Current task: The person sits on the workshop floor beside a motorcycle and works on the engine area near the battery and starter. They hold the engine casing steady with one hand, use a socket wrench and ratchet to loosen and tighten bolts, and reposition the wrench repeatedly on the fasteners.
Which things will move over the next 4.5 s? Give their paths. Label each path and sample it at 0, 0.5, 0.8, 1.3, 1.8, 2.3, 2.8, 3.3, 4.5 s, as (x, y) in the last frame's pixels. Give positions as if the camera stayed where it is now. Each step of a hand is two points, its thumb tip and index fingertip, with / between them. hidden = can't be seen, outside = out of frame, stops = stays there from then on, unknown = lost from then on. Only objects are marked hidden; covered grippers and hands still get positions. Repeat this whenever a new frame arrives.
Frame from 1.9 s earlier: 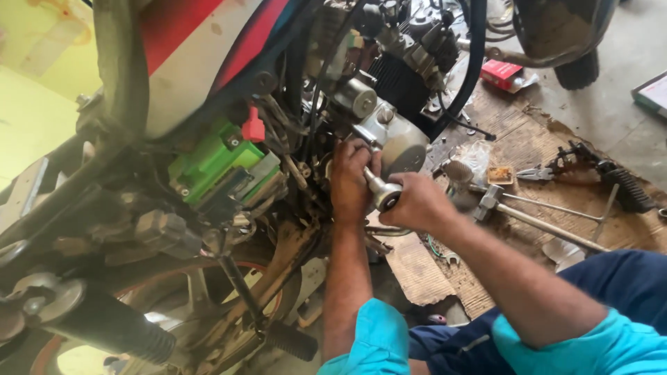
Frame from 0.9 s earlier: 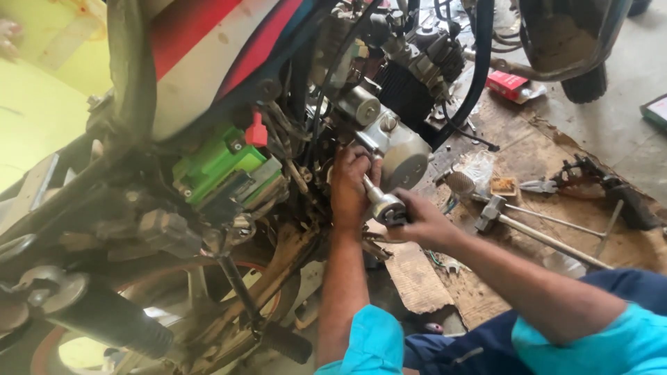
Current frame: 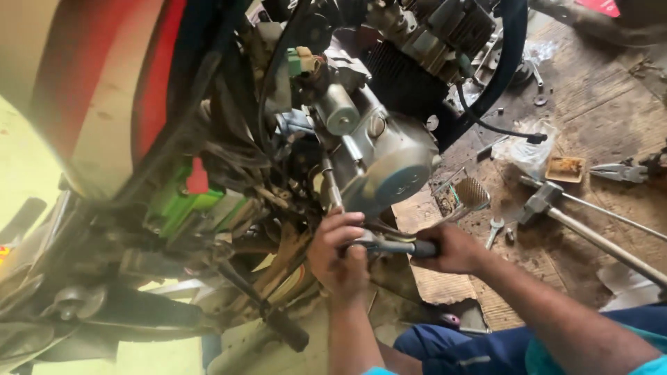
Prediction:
chrome ratchet wrench with socket extension and dark grip: (373, 245) (373, 235) (379, 243) (392, 254) (398, 242) (390, 240) (377, 240) (345, 195) (389, 254)
left hand: (361, 249)/(358, 232) (410, 226)/(387, 231) (358, 243)/(370, 242) (412, 226)/(387, 237) (415, 209)/(395, 221) (397, 212)/(385, 223) (413, 217)/(387, 232) (437, 240)/(398, 252) (397, 228)/(379, 239)
right hand: (418, 269)/(422, 257) (376, 295)/(375, 274) (441, 256)/(440, 241) (408, 276)/(406, 262) (408, 272)/(404, 258) (421, 275)/(424, 264) (404, 287)/(397, 278) (346, 316)/(336, 293) (412, 278)/(415, 267)

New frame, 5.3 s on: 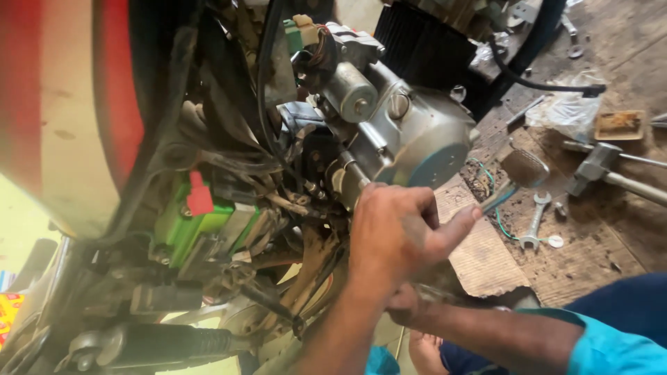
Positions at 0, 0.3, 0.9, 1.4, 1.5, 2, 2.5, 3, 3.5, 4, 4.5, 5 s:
chrome ratchet wrench with socket extension and dark grip: (361, 177) (415, 248) (412, 245) (416, 245) (413, 245) (397, 239) (414, 226) (409, 233) (421, 238) (426, 246) (404, 247) (416, 243)
left hand: (476, 218)/(428, 235) (459, 207)/(425, 221) (433, 215)/(418, 225) (437, 212)/(418, 223) (439, 213)/(418, 224) (455, 209)/(418, 224) (462, 221)/(428, 231) (398, 221)/(416, 219) (437, 214)/(439, 218) (440, 212)/(439, 228) (437, 219)/(425, 235) (445, 224)/(424, 242)
right hand: (378, 304)/(368, 279) (412, 282)/(409, 266) (440, 268)/(439, 259) (434, 273)/(436, 262) (431, 272)/(435, 264) (408, 286)/(397, 266) (394, 291)/(385, 273) (449, 253)/(450, 232) (444, 266)/(442, 251) (440, 276)/(441, 267) (422, 284)/(412, 270) (389, 306)/(379, 273)

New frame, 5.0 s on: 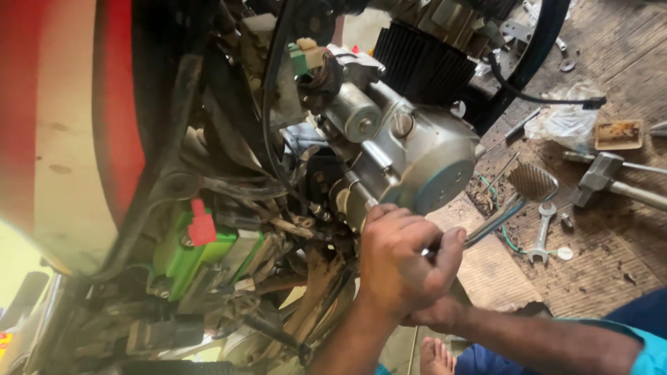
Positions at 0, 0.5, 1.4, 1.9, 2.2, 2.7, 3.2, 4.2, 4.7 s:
chrome ratchet wrench with socket extension and dark grip: (425, 253) (438, 261) (450, 255) (417, 263) (422, 259) (419, 256) (434, 247) (424, 246) (426, 252)
left hand: (458, 231)/(437, 250) (460, 229)/(452, 242) (476, 232)/(451, 248) (467, 242)/(442, 256) (464, 239)/(434, 257) (463, 240)/(433, 256) (485, 231)/(461, 247) (412, 222)/(428, 208) (416, 229)/(434, 209)
right hand: (399, 320)/(386, 287) (436, 290)/(427, 263) (457, 277)/(454, 263) (442, 290)/(432, 273) (428, 297)/(420, 274) (403, 314)/(389, 281) (415, 307)/(410, 290) (453, 280)/(453, 269) (462, 290)/(449, 276)

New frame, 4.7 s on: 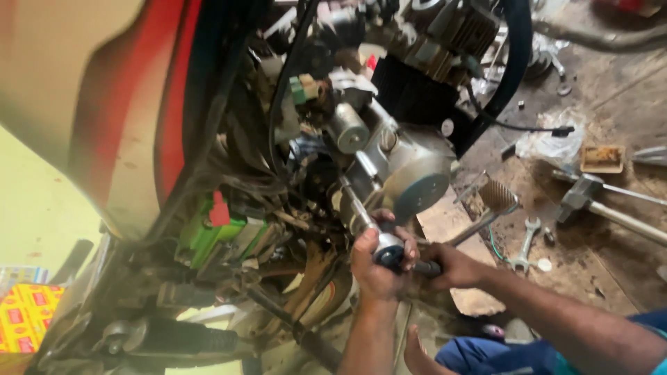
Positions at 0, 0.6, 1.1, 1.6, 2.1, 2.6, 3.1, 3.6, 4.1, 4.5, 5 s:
chrome ratchet wrench with socket extension and dark grip: (390, 252) (386, 255) (384, 256) (385, 261) (388, 242) (406, 297) (328, 251) (324, 257) (330, 245) (329, 246) (336, 243)
left hand: (369, 230)/(390, 214) (360, 229)/(383, 225) (356, 229)/(376, 231) (356, 229)/(377, 233) (357, 235)/(372, 234) (373, 287)/(396, 270) (308, 226)/(318, 210) (306, 228)/(310, 208) (304, 218)/(312, 205) (306, 216)/(315, 207) (309, 210)/(318, 204)
right hand: (426, 289)/(418, 276) (423, 292)/(424, 286) (419, 292)/(411, 284) (411, 300)/(405, 285) (407, 282)/(400, 261) (393, 321)/(392, 285) (319, 286)/(314, 244) (323, 290)/(318, 253) (306, 277)/(312, 257) (332, 283)/(339, 258) (322, 273)/(330, 244)

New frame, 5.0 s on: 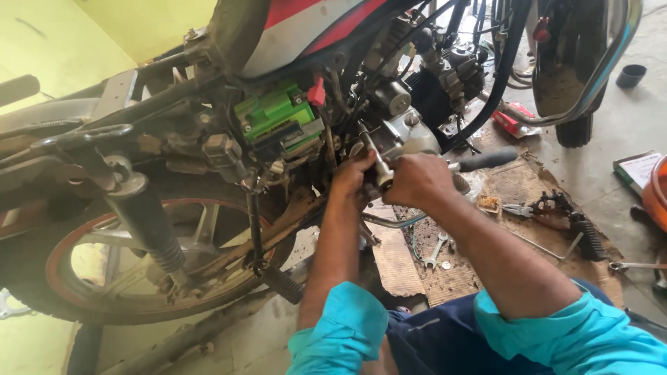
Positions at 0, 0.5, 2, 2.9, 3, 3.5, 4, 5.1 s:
chrome ratchet wrench with socket extension and dark grip: (386, 178) (387, 174) (388, 171) (384, 172) (396, 164) (393, 180) (393, 181) (398, 183)
left hand: (370, 148)/(375, 148) (371, 146)/(375, 146) (365, 160)/(371, 161) (344, 191)/(341, 166) (354, 176)/(358, 149) (389, 161)/(387, 160) (400, 157)/(385, 161) (398, 156)/(385, 160)
right hand: (375, 192)/(380, 177) (379, 191)/(385, 175) (374, 187)/(378, 183) (375, 192)/(385, 185) (374, 189)/(380, 186) (374, 203)/(377, 194) (371, 199)/(374, 196) (380, 195)/(384, 201)

